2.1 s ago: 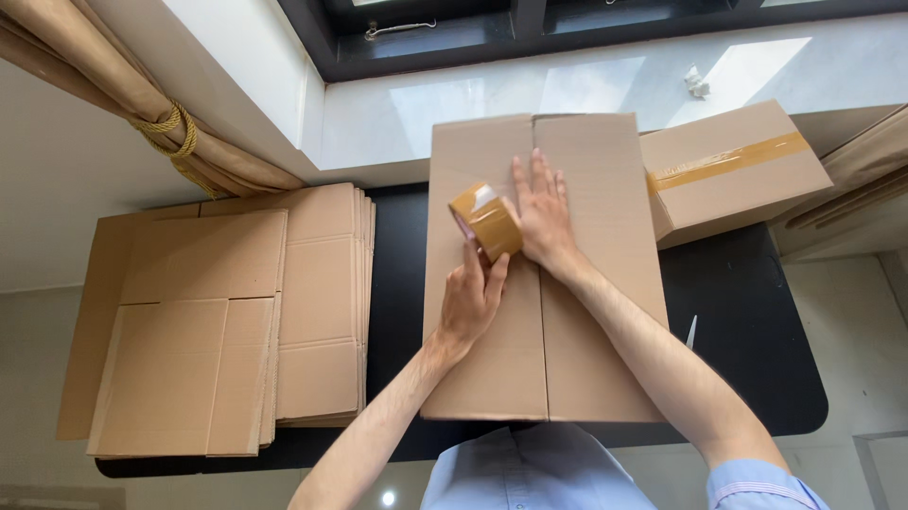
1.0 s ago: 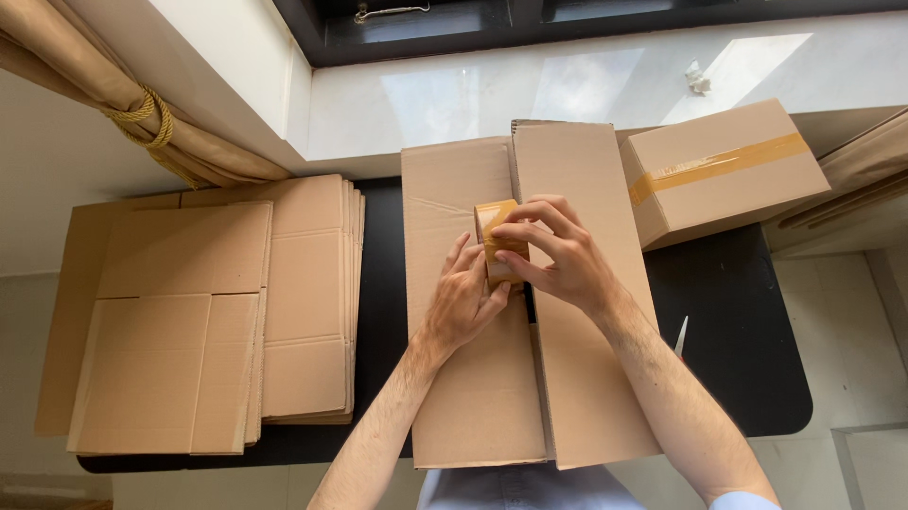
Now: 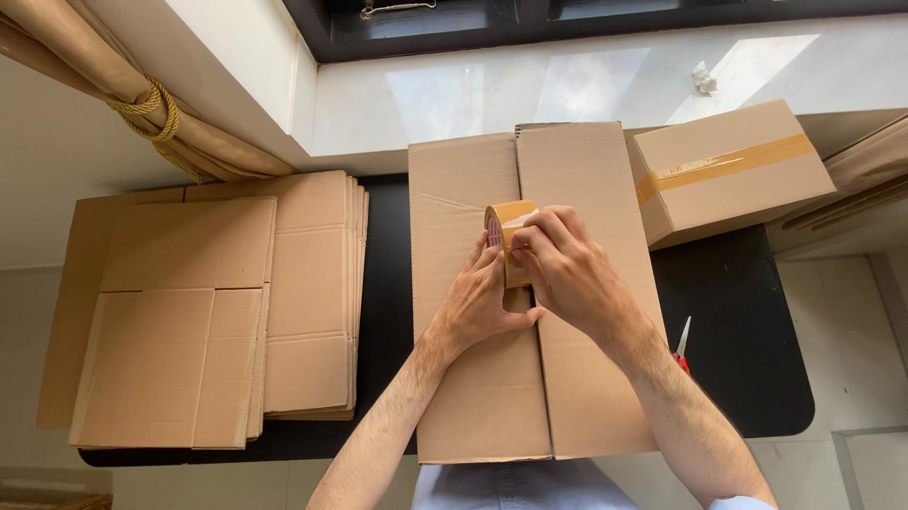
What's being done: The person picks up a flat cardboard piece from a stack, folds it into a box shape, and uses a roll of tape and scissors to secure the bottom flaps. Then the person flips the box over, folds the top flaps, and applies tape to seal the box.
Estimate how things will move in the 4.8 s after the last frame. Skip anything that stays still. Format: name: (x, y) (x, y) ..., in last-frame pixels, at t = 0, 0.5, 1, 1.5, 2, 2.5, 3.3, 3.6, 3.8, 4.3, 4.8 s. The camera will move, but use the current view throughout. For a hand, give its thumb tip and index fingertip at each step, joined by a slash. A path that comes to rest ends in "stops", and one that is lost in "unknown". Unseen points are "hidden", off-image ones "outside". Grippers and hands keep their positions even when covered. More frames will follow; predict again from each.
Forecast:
roll of brown packing tape: (512, 242) (509, 245) (507, 245) (508, 246) (509, 245) (506, 244) (503, 243) (496, 238) (488, 233) (481, 223) (496, 221)
left hand: (543, 314)/(521, 254) (539, 313)/(515, 273) (540, 312)/(516, 264) (543, 313)/(521, 263) (543, 313)/(519, 261) (543, 314)/(516, 259) (548, 313)/(507, 251) (532, 281)/(502, 251) (524, 267)/(496, 244) (522, 256)/(492, 243) (537, 270)/(520, 267)
right hand: (523, 250)/(518, 248) (534, 246)/(528, 248) (538, 247)/(528, 243) (544, 249)/(539, 251) (549, 253)/(541, 256) (543, 245)/(532, 248) (542, 253)/(531, 243) (533, 256)/(529, 261) (526, 255)/(519, 258) (522, 261)/(504, 264) (530, 244)/(524, 253)

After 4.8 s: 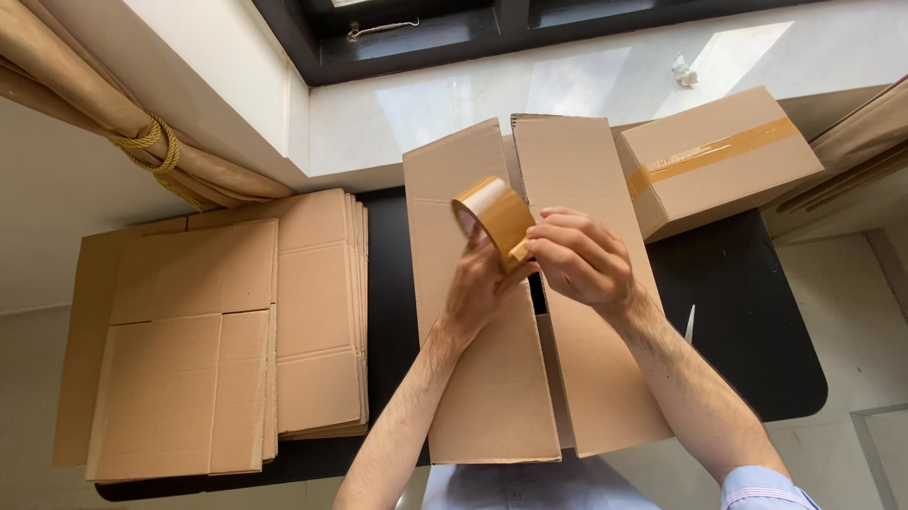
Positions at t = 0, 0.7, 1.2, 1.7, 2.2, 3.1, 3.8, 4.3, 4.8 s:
roll of brown packing tape: (492, 220) (523, 212) (528, 200) (530, 175) (531, 179) (543, 215) (531, 217) (534, 234) (535, 233)
left hand: (536, 265)/(520, 265) (542, 262)/(532, 241) (543, 248)/(531, 230) (560, 227)/(554, 190) (552, 224)/(553, 204) (564, 240)/(557, 251) (545, 202)/(564, 234) (543, 208)/(568, 242) (537, 205)/(566, 238)
right hand: (526, 238)/(521, 246) (564, 241)/(555, 258) (567, 218)/(552, 212) (587, 154)/(581, 160) (564, 148)/(556, 141) (514, 38)/(508, 36) (494, 84)/(490, 81) (493, 84)/(489, 81) (486, 73)/(480, 54)

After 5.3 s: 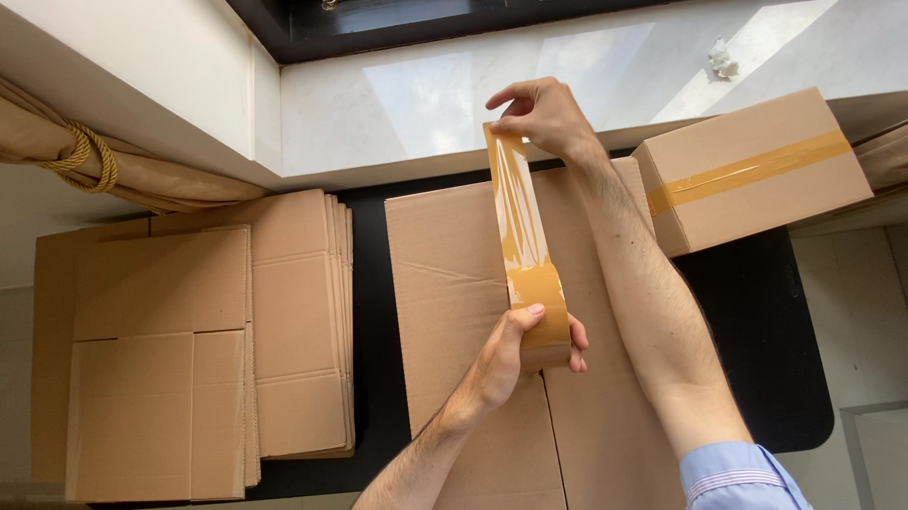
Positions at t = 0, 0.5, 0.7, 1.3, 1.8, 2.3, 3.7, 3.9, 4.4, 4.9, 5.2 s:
large cardboard box: (541, 351) (541, 351) (537, 348) (539, 348) (539, 357) (539, 361) (543, 321) (542, 315) (547, 307) (546, 293) (543, 278)
roll of brown packing tape: (539, 317) (536, 316) (534, 316) (537, 310) (537, 323) (529, 338) (559, 443) (568, 474) outside outside outside
left hand: (541, 307)/(580, 348) (541, 310)/(581, 351) (540, 311)/(578, 350) (543, 308)/(584, 354) (541, 307)/(588, 351) (534, 329)/(572, 331) (563, 483)/(575, 441) (561, 472)/(564, 436) (563, 463)/(547, 440) (554, 439)/(553, 422) (545, 418)/(549, 406)
right hand: (492, 128)/(487, 115) (491, 178)/(486, 171) (498, 185)/(489, 185) (497, 140)/(493, 194) (503, 140)/(488, 188) (637, 59)/(599, 137) (544, 375)/(538, 356) (539, 416)/(542, 391) (567, 451)/(563, 418) (574, 483)/(571, 471) outside/(562, 492)

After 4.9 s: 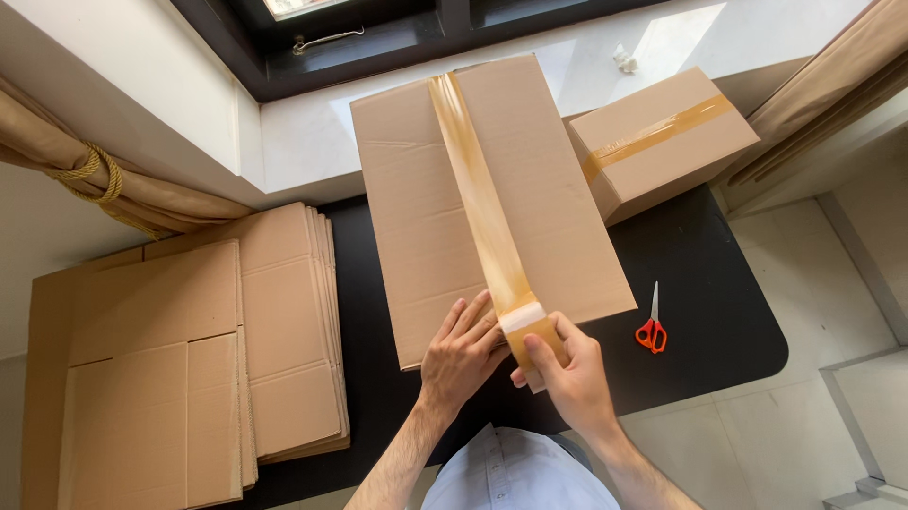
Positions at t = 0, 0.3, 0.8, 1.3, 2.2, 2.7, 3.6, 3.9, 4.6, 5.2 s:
large cardboard box: (482, 207) (479, 197) (474, 187) (471, 181) (475, 189) (472, 187) (472, 188) (477, 204) stops
roll of brown packing tape: (532, 344) (530, 375) (536, 390) (543, 398) (532, 398) (517, 366) (518, 364) (516, 361) (517, 367) (519, 372)
red-handled scissors: (653, 322) (653, 322) (653, 322) (653, 322) (653, 322) (653, 322) (653, 322) (653, 322) (657, 315) (630, 337)
left hand: (509, 332)/(507, 320) (501, 318)/(502, 308) (495, 305)/(496, 294) (499, 300)/(496, 284) (465, 306)/(458, 256) (518, 308)/(458, 253) (518, 317)/(459, 258) (486, 337)/(474, 317) (518, 391)/(513, 385) (528, 382)/(537, 395)
right hand: (520, 339)/(521, 342) (519, 376)/(521, 373) (532, 398)/(531, 395) (536, 401)/(536, 400) (527, 404)/(531, 407) (516, 372)/(508, 373) (513, 376)/(516, 361) (606, 351)/(603, 347) (647, 338)/(657, 342) (622, 368)/(619, 351)

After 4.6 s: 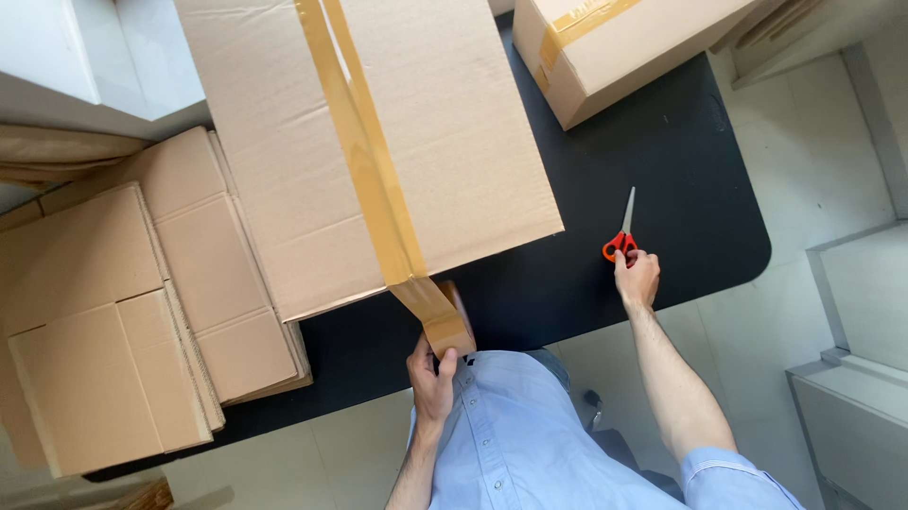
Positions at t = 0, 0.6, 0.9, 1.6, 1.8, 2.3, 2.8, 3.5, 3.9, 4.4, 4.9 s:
roll of brown packing tape: (450, 323) (443, 338) (433, 348) (425, 368) (424, 369) (431, 368) (381, 352) (356, 354) (349, 358) stops
red-handled scissors: (624, 234) (585, 270) (560, 316) (456, 340) (450, 338) (464, 336) (501, 313) (490, 313) (480, 311) stops
left hand: (452, 348)/(452, 335) (456, 344)/(470, 354) (452, 345)/(457, 367) (450, 363)/(451, 386) (451, 365)/(451, 390) (459, 376)/(448, 400) (413, 349)/(410, 358) (390, 340)/(374, 351) (389, 338)/(395, 317) (404, 303)/(407, 302) (403, 291)/(406, 296)
right hand: (617, 251)/(628, 255) (583, 293)/(582, 273) (563, 342)/(568, 318) (508, 350)/(536, 297) (500, 354)/(528, 298) (510, 365)/(524, 301) (520, 334)/(531, 308) (498, 312)/(502, 298) (461, 298)/(451, 290) (440, 287)/(439, 292) (433, 282)/(433, 287)

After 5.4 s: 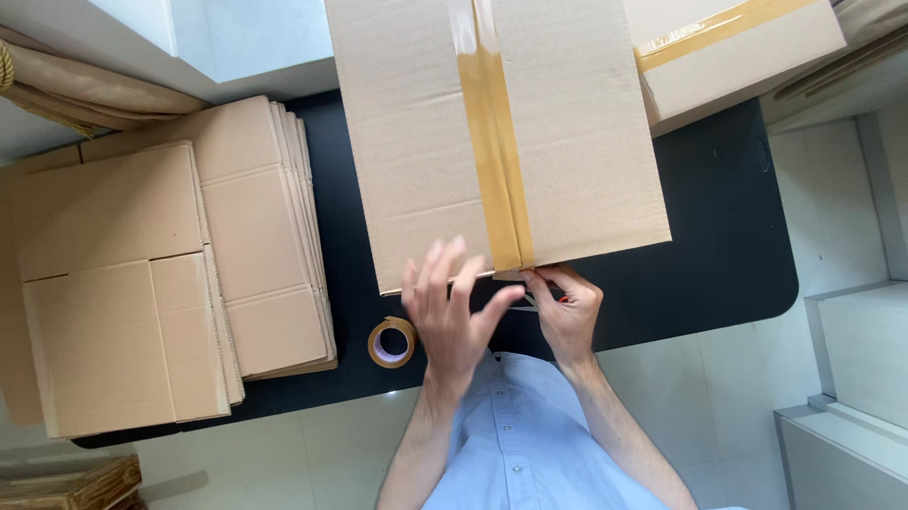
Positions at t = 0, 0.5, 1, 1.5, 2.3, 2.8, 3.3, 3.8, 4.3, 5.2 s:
large cardboard box: (491, 116) (482, 122) (482, 125) (484, 117) (476, 86) (483, 94) (490, 103) (487, 100) (482, 107) (490, 140)
left hand: (521, 292)/(481, 273) (518, 276)/(468, 241) (509, 275)/(473, 247) (504, 278)/(480, 251) (419, 67)/(409, 20) (419, 66)/(410, 14) (422, 70)/(405, 10) (395, 80)/(359, 27) (386, 256)/(368, 212) (355, 264)/(369, 262)
right hand: (524, 268)/(525, 276) (534, 297)/(552, 303) (519, 275)/(553, 258) (519, 278)/(553, 262) (473, 242)/(439, 205) (468, 82)/(433, 44) outside (602, 58)/outside (643, 195)/(614, 186) (493, 302)/(499, 233)

